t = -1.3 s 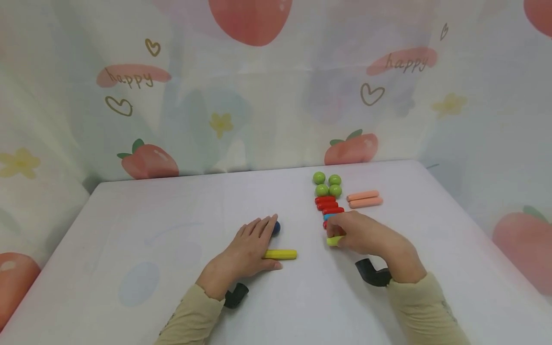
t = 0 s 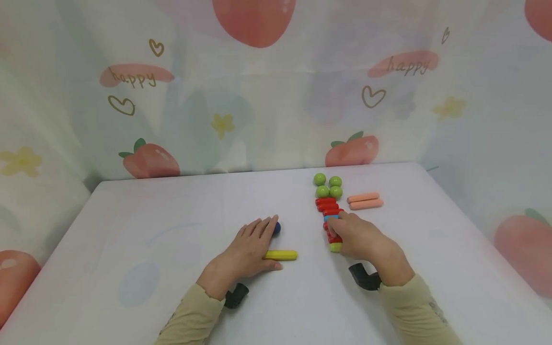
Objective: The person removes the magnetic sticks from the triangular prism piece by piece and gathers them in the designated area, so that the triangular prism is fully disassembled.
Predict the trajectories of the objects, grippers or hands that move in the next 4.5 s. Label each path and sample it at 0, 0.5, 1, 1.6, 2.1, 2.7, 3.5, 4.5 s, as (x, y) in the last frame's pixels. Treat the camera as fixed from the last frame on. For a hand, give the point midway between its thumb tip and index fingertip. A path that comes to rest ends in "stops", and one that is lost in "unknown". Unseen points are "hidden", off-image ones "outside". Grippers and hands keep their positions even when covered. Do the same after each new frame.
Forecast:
right hand: (345, 246) (340, 242) (302, 251) (301, 254) (301, 255) (302, 255) (301, 255) (301, 260)

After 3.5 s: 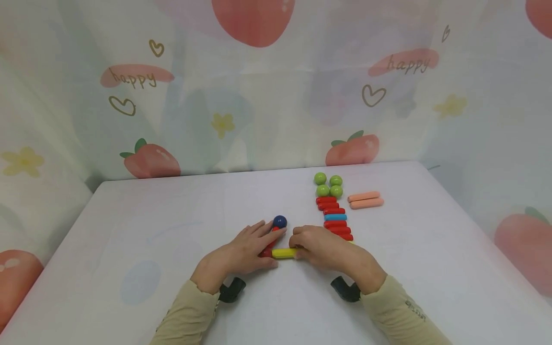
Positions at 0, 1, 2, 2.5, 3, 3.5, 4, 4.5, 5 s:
long yellow magnetic stick: (287, 253) (288, 257) (342, 214) (354, 209) (362, 212) (369, 212) (366, 209) (371, 208) (371, 208)
dark blue magnetic ball: (279, 222) (278, 221) (284, 224) (286, 226) (286, 228) (286, 228) (285, 229) stops
dark red magnetic ball: (266, 252) (267, 252) hidden hidden (255, 233) (256, 232) (257, 231) (257, 233) (261, 234)
left hand: (291, 246) (290, 245) (281, 234) (274, 234) (269, 234) (269, 233) (271, 234) (274, 236) (278, 237)
right hand: (302, 255) (301, 259) (352, 219) (363, 212) (373, 215) (379, 212) (376, 206) (341, 207) (303, 232)

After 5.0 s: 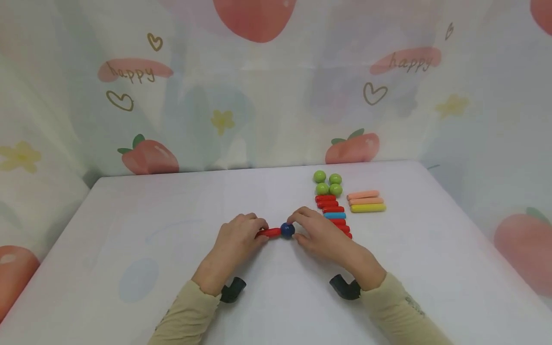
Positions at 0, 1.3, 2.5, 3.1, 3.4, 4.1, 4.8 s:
dark blue magnetic ball: (287, 230) (290, 234) (293, 237) (303, 220) (312, 207) (342, 183) (352, 178)
right hand: (302, 231) (294, 238) (297, 241) (308, 223) (318, 211) (348, 184) (357, 179)

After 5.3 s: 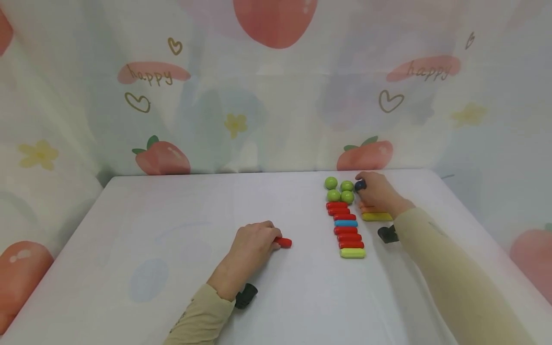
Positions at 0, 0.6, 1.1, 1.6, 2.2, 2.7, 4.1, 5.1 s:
short red magnetic stick: (283, 242) (283, 243) (284, 242) (284, 243) (285, 243) (283, 243) (301, 240) (304, 245)
left hand: (288, 243) (288, 242) (289, 243) (288, 243) (289, 243) (286, 241) (300, 239) (304, 248)
right hand: (366, 186) (372, 188) (366, 194) (343, 209) (316, 233) (308, 247) (308, 242) (310, 246)

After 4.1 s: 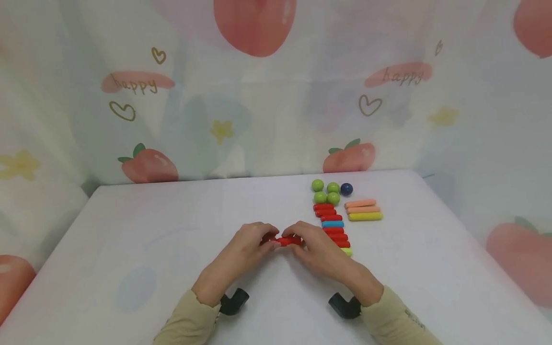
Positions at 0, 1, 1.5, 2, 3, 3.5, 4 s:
short red magnetic stick: (288, 241) (291, 246) (291, 247) (307, 237) (335, 249) (339, 258) (343, 259)
dark red magnetic ball: (271, 241) (277, 247) (277, 248) (263, 233) (268, 213) (277, 202) (291, 197)
left hand: (287, 240) (291, 249) (291, 251) (278, 234) (283, 215) (291, 203) (304, 198)
right hand: (294, 243) (297, 247) (297, 249) (312, 241) (339, 252) (344, 263) (348, 263)

